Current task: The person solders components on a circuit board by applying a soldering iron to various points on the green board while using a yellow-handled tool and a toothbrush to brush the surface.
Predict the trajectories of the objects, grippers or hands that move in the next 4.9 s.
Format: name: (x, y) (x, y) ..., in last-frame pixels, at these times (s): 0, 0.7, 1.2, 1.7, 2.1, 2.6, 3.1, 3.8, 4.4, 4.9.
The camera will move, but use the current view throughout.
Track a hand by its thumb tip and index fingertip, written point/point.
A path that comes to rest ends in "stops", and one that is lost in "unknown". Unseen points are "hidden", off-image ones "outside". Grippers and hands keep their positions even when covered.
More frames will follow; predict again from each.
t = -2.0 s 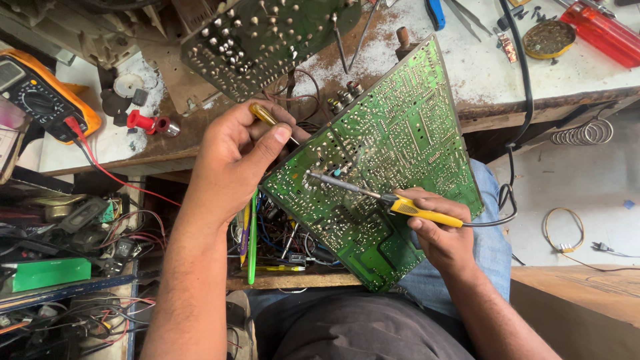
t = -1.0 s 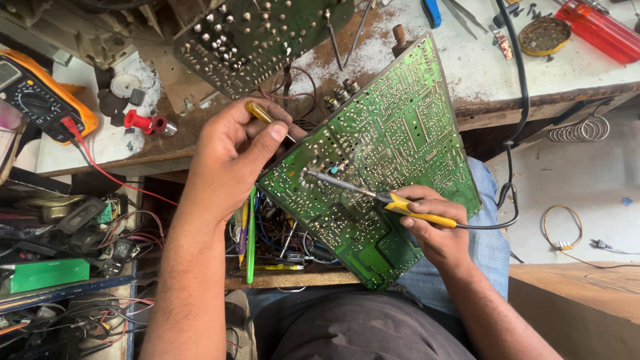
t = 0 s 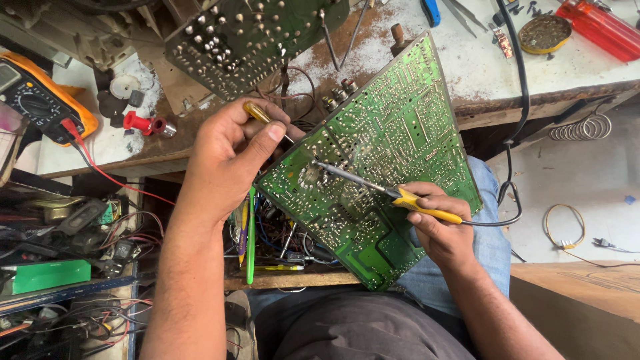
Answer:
small yellow-handled screwdriver: (264, 117) (267, 118) (255, 114) (251, 100) (267, 117) (270, 120) (266, 122) (269, 123) (265, 127) (271, 127)
large green circuit board: (381, 162) (384, 165) (370, 162) (355, 164) (350, 157) (346, 147) (337, 145) stops
left hand: (280, 127)/(284, 122) (283, 126)/(286, 121) (271, 120)/(274, 114) (259, 110)/(268, 98) (257, 111)/(265, 95) (260, 114)/(264, 101) (254, 115)/(261, 92) (257, 117)/(261, 105) (253, 121)/(256, 112) (263, 121)/(269, 109)
right hand: (415, 221)/(424, 204) (413, 225)/(420, 206) (416, 221)/(417, 198) (418, 217)/(418, 198) (410, 221)/(414, 204) (418, 223)/(421, 209) (419, 226)/(421, 214) (409, 231)/(410, 228) (413, 230)/(415, 222) (413, 230)/(415, 221)

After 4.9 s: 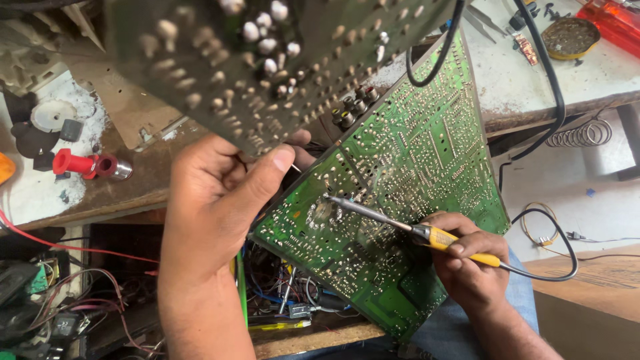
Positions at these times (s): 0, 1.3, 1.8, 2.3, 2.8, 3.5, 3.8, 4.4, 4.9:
yellow-handled soldering iron: (433, 236) (425, 237) (424, 238) (422, 238) (425, 237) outside outside outside (462, 213)
small yellow-handled screwdriver: (295, 167) (251, 135) (247, 134) (283, 162) (283, 162) (295, 159) (292, 164) (263, 141) (266, 142)
large green circuit board: (395, 188) (386, 188) (386, 188) (385, 186) (383, 186) (395, 193) (389, 199) stops
left hand: (284, 160)/(290, 140) (271, 149)/(278, 117) (272, 151)/(278, 126) (271, 154)/(271, 138) (269, 158)/(269, 138) (279, 154)/(286, 142) (276, 151)/(284, 124) (280, 157)/(286, 139) (284, 159)/(291, 139)
right hand: (456, 266)/(458, 256) (451, 266)/(450, 240) (448, 266)/(447, 244) (447, 269)/(447, 251) (449, 262)/(450, 233) outside outside (613, 161)/(637, 135) (489, 230)/(485, 209)

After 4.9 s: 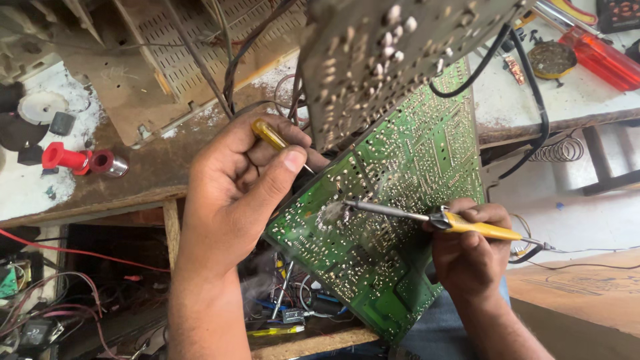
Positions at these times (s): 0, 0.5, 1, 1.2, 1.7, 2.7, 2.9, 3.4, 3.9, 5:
yellow-handled soldering iron: (450, 221) (445, 219) (441, 225) (441, 223) (438, 225) (439, 227) (439, 226) (438, 229) (452, 281) (438, 303)
small yellow-handled screwdriver: (276, 141) (274, 140) (273, 141) (273, 140) (272, 143) (309, 173) (308, 172) (307, 170) (274, 143) (274, 145)
right hand: (475, 237)/(472, 218) (469, 235)/(468, 215) (467, 233)/(457, 220) (461, 235)/(458, 219) (461, 238)/(457, 220) (462, 241)/(458, 221) (459, 241)/(459, 217) (447, 247)/(455, 230) (459, 306)/(475, 298) (448, 351)/(451, 334)

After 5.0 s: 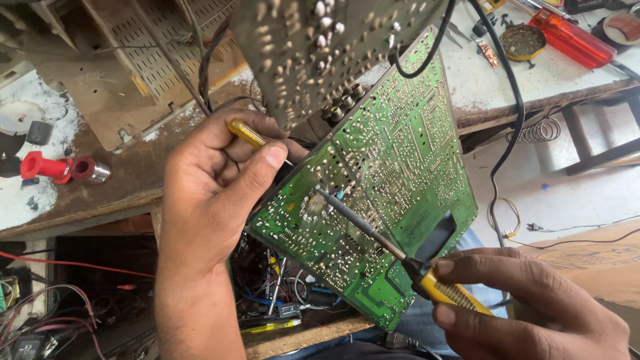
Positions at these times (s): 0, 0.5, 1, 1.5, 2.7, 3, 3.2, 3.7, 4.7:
yellow-handled soldering iron: (430, 282) (451, 268) (447, 275) (444, 275) (436, 280) (437, 281) (455, 270) (439, 278) (441, 278)
right hand: (444, 328)/(444, 310) (450, 288)/(499, 266) (488, 311)/(489, 263) (508, 316)/(483, 272) (516, 311)/(446, 266) (512, 315)/(459, 261) (465, 293)/(480, 247) (452, 295)/(469, 272) (462, 330)/(499, 300)

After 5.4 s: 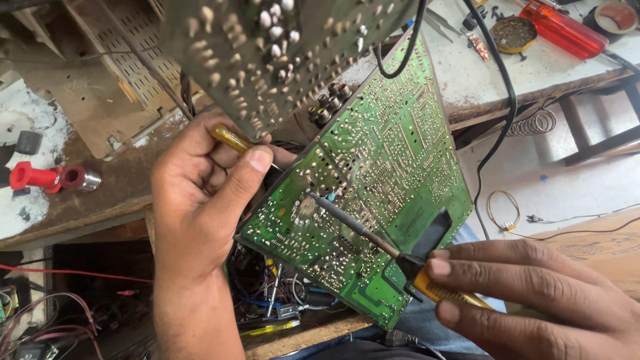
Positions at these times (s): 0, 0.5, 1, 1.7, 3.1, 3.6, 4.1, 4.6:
yellow-handled soldering iron: (423, 279) (430, 274) (439, 283) (431, 283) (418, 300) (412, 292) (416, 285) (453, 274)
left hand: (262, 155)/(260, 128) (259, 152)/(260, 125) (261, 153)/(255, 122) (258, 155)/(252, 123) (262, 155)/(258, 127) (260, 158)/(256, 121) (268, 160)/(272, 132) (266, 162)/(266, 135)
right hand: (456, 335)/(445, 300) (451, 310)/(463, 279) (561, 314)/(454, 271) (536, 318)/(442, 262) (469, 337)/(451, 295) (452, 336)/(442, 303) (426, 320)/(456, 289) (461, 291)/(520, 280)

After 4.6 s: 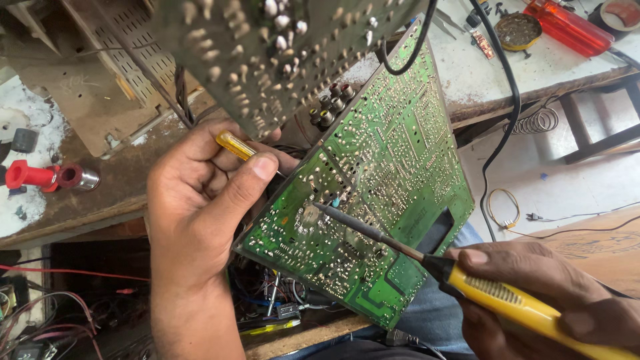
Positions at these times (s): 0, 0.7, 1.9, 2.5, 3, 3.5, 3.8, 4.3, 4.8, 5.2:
yellow-handled soldering iron: (456, 277) (450, 262) (443, 290) (432, 296) (419, 307) (417, 306) (419, 303) (415, 291) (415, 284) (424, 278)
small yellow-handled screwdriver: (245, 152) (244, 149) (243, 145) (244, 147) (240, 147) (241, 147) (239, 148) (208, 137) (196, 296) (230, 272)
large green circuit board: (370, 186) (370, 185) (371, 184) (370, 185) (368, 185) (367, 185) (367, 185) (371, 182) (371, 182) (388, 189)
left hand: (265, 162)/(265, 134) (265, 162)/(266, 137) (263, 156)/(255, 122) (264, 157)/(256, 125) (260, 157)/(256, 128) (263, 156)/(257, 127) (262, 156)/(255, 128) (234, 148)/(227, 131) (218, 311)/(220, 296) (278, 231)/(237, 204)
right hand: (464, 295)/(526, 285) (457, 288)/(522, 273) (455, 305)/(488, 301) (454, 315)/(504, 309) (425, 325)/(445, 309) (423, 339)/(431, 315) (426, 330)/(438, 313) (414, 312)/(428, 297) (410, 301)/(425, 292) (422, 295)/(441, 285)

